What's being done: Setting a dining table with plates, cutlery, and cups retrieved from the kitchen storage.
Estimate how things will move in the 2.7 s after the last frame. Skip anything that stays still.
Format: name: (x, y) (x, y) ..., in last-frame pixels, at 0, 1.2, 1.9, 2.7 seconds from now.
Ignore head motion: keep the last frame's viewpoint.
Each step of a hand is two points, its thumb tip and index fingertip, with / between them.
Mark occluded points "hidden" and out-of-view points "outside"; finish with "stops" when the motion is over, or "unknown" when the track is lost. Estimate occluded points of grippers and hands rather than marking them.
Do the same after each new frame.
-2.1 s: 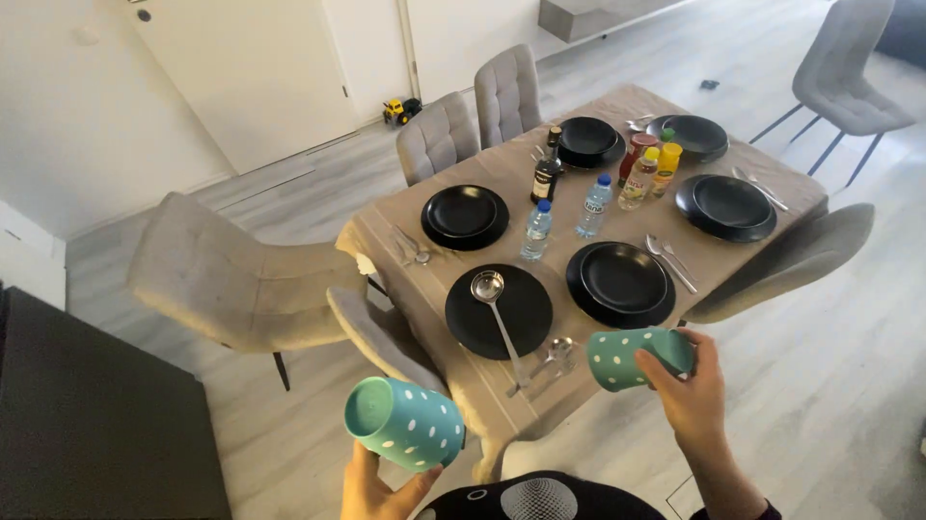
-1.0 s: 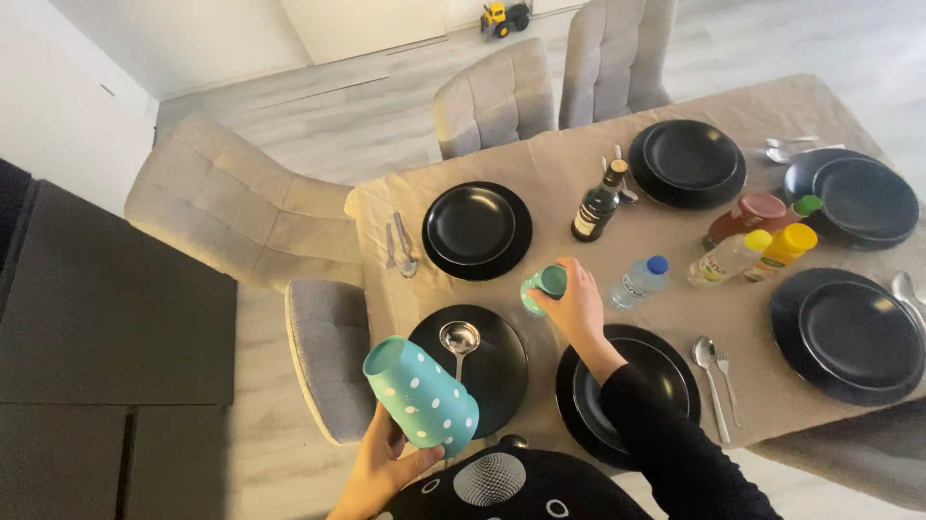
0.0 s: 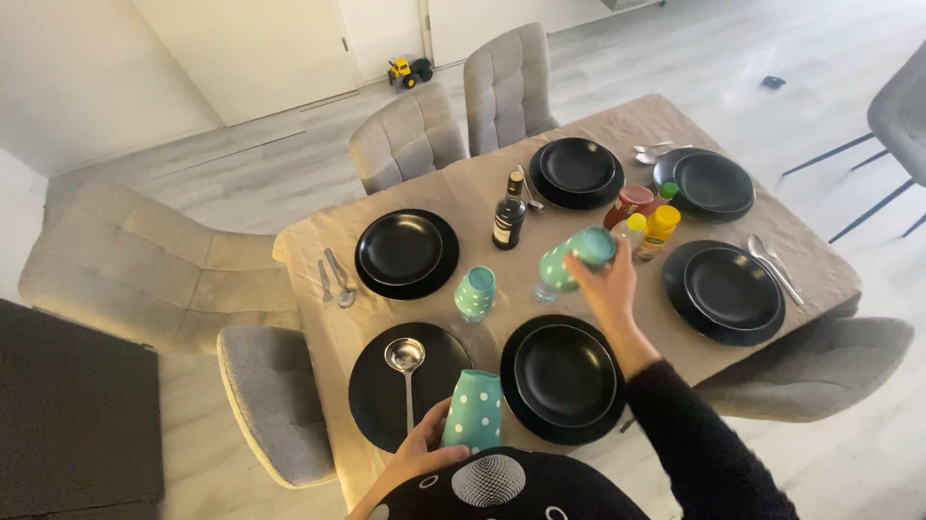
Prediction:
teal polka-dot cup: (576, 259) (556, 269) stops
teal polka-dot cup: (473, 412) (536, 382) (653, 217) (625, 236)
left hand: (466, 451)/(464, 399) (540, 415)/(533, 356) (459, 445)/(470, 431) (438, 459)/(435, 466)
right hand: (566, 262)/(593, 245) (545, 383)/(544, 362) (644, 213)/(684, 206) (628, 239)/(660, 238)

